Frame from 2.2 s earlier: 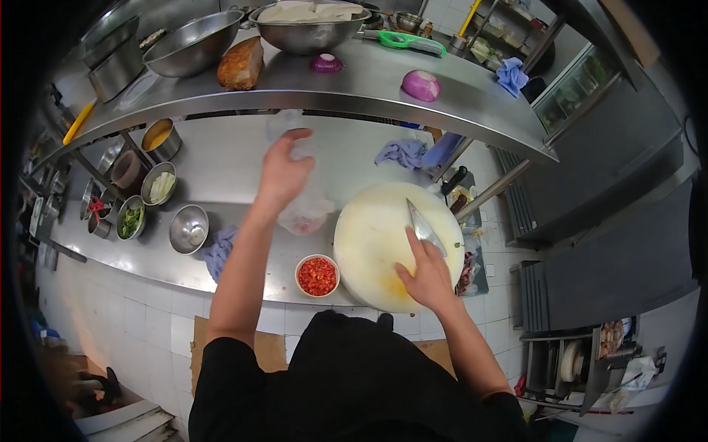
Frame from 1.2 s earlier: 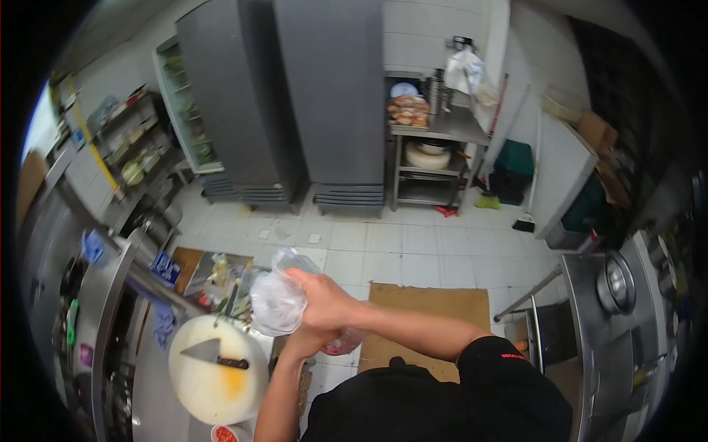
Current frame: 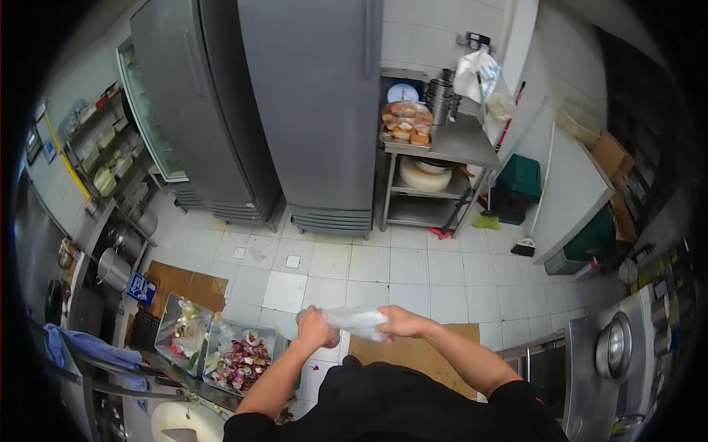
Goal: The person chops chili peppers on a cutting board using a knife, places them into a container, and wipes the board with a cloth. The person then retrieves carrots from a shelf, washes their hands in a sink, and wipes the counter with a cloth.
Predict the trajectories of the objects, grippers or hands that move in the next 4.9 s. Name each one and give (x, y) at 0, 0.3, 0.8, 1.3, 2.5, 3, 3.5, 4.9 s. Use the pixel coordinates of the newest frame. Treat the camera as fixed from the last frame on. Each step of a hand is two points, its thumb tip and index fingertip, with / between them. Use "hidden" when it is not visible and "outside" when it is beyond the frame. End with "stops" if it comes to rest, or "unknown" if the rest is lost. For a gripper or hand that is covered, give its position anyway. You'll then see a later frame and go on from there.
clear plastic bag of red chilies: (350, 322) (343, 276) (323, 207) (248, 225) (147, 220) (140, 199) (137, 187) (167, 161)
glass refrigerator door: (149, 116) (149, 116) (149, 116) (149, 116) (149, 116) (149, 116) (149, 116) (148, 94)
left hand: (330, 322)/(328, 315) (335, 262)/(330, 258) (319, 209)/(319, 202) (241, 221)/(235, 220) (149, 222)/(148, 224) (139, 198)/(140, 199) (139, 185)/(138, 188) (160, 78)/(161, 76)
right hand: (377, 327)/(372, 323) (362, 286)/(355, 293) (318, 194)/(323, 194) (241, 221)/(245, 227) (147, 218)/(140, 212) (142, 196)/(138, 193) (136, 185)/(136, 183) (165, 162)/(170, 165)

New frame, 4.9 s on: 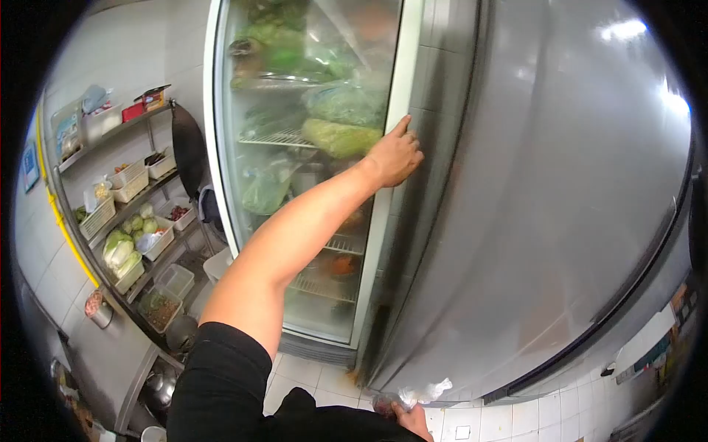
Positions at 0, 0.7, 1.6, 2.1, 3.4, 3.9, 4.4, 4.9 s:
clear plastic bag of red chilies: (403, 401) (390, 392) (259, 106) (249, 70) (270, 80) stops
glass refrigerator door: (304, 171) (306, 155) (131, 207) (138, 189) (143, 161) (146, 168) (164, 200) (164, 200)
left hand: (406, 160)/(407, 152) (400, 189)/(400, 180) (82, 298)/(61, 279) (68, 288)/(54, 273) (62, 260)/(56, 254) (67, 270)/(60, 259) (350, 438)/(359, 411) outside/(338, 434)
right hand: (393, 401)/(398, 400) (373, 389)/(387, 388) (257, 105)/(260, 101) (260, 58)/(263, 52) (272, 84)/(276, 82) (338, 420)/(340, 415) outside outside

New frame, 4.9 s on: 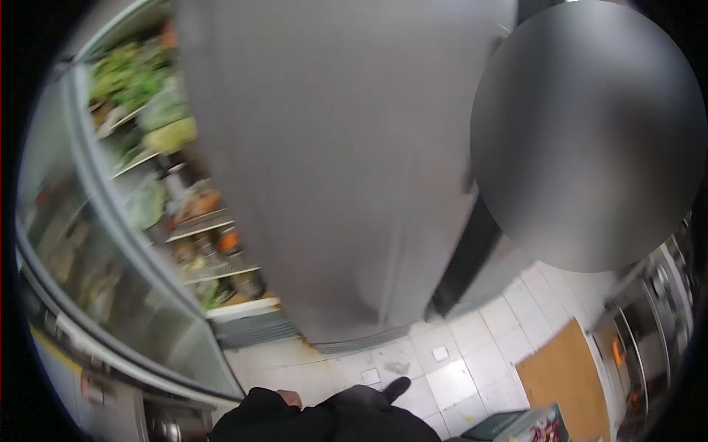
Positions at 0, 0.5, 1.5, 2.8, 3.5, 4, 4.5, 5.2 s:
kitchen knife with dark handle: hidden hidden hidden hidden hidden (627, 420) (620, 405) (617, 400)
left hand: (307, 403)/(299, 396) (454, 345)/(453, 338) (562, 337)/(559, 334) (624, 425)/(621, 428) unknown
right hand: (460, 437)/outside (527, 384)/(526, 384) (596, 387)/(594, 389) unknown

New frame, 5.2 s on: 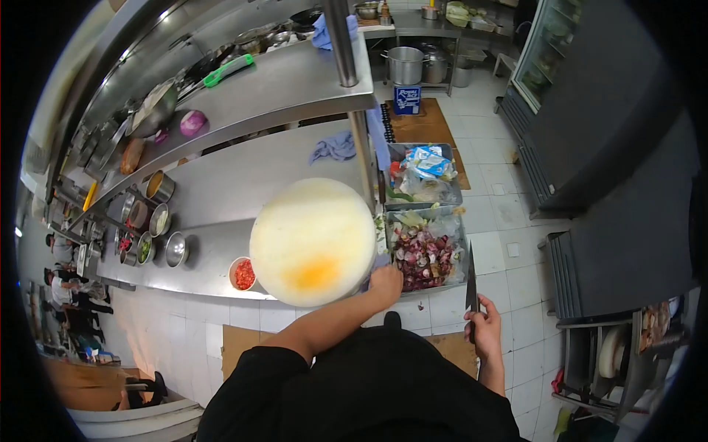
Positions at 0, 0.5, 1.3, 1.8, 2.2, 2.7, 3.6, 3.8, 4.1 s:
kitchen knife with dark handle: (471, 291) (486, 307) (426, 271) (339, 233) (334, 220) stops
blue wiping cloth: (378, 269) (385, 215) (409, 216) (182, 255) (202, 276) (232, 229) (205, 241) (212, 266) (225, 272)
white tub of chopped chilies: (243, 274) (243, 274) (243, 274) (243, 274) (243, 274) (243, 274) (214, 243) (220, 221) (226, 223)
left hand: (393, 276)/(390, 277) (394, 230)/(390, 219) (414, 227)/(398, 213) (178, 259)/(175, 251) (209, 274)/(203, 275) (235, 244)/(237, 233) (197, 253)/(200, 243) (210, 278)/(205, 267) (232, 280)/(221, 270)
right hand: (472, 311)/(477, 293) (485, 328)/(491, 311) (426, 297)/(417, 274) (350, 272)/(341, 245) (256, 285)/(262, 276) (248, 278)/(253, 286) (218, 248)/(220, 258) (222, 225)/(223, 232) (218, 251)/(217, 259)

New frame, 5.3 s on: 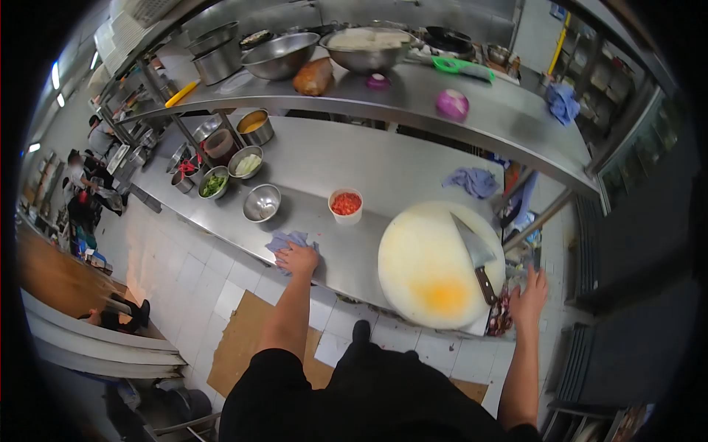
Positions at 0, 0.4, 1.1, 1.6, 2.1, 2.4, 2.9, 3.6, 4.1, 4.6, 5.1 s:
kitchen knife with dark handle: (477, 255) (476, 252) (471, 299) (541, 322) (550, 320) (550, 317) (546, 352) (537, 345) (532, 341) (540, 315) (536, 339)
blue wiping cloth: (290, 244) (328, 242) (392, 219) (490, 262) (431, 305) (494, 247) (455, 191) (457, 191) (453, 197) (468, 238) (530, 319)
left hand: (307, 245)/(287, 237) (331, 257)/(338, 242) (389, 231)/(391, 206) (508, 275)/(513, 270) (448, 318)/(454, 305) (499, 232)/(499, 221) (468, 218)/(463, 212) (462, 208)/(462, 204) (475, 199)/(466, 193) (474, 233)/(470, 219) (534, 318)/(535, 301)
right hand: (524, 282)/(533, 268) (473, 289)/(487, 267) (481, 327)/(481, 322) (535, 347)/(536, 347) (550, 341)/(551, 339) (551, 338)/(551, 337) (543, 370)/(543, 372) (532, 364)/(532, 367) (529, 361)/(529, 361) (540, 336)/(540, 335) (539, 337)/(536, 341)

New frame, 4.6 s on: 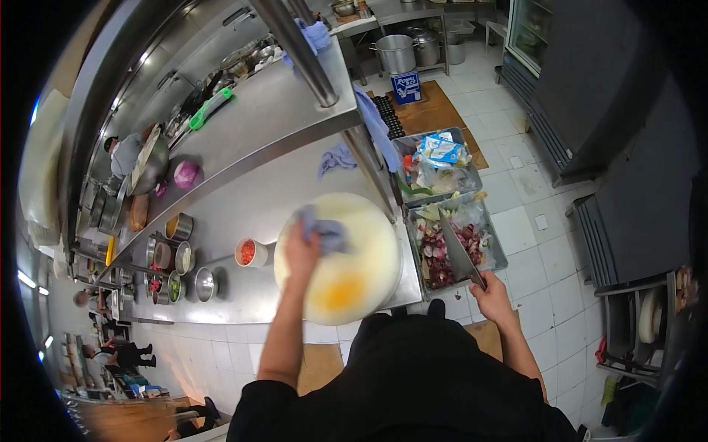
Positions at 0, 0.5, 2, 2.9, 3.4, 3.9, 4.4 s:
kitchen knife with dark handle: (461, 257) (460, 286) (421, 257) (353, 229) (368, 247) stops
blue wiping cloth: (322, 232) (445, 270) (271, 304) (240, 279) stops
white tub of chopped chilies: (249, 253) (249, 253) (249, 253) (245, 253) (256, 283) stops
left hand: (315, 229)/(306, 218) (438, 274)/(432, 252) (246, 284)/(248, 279) (232, 263)/(235, 266) (247, 294)/(254, 300) (218, 333)/(209, 329) (228, 344)/(224, 336)
right hand: (472, 283)/(476, 278) (470, 285)/(470, 289) (424, 285)/(433, 288) (332, 276)/(327, 254) (158, 281)/(144, 271) (141, 304)/(128, 296) (124, 258)/(113, 254)

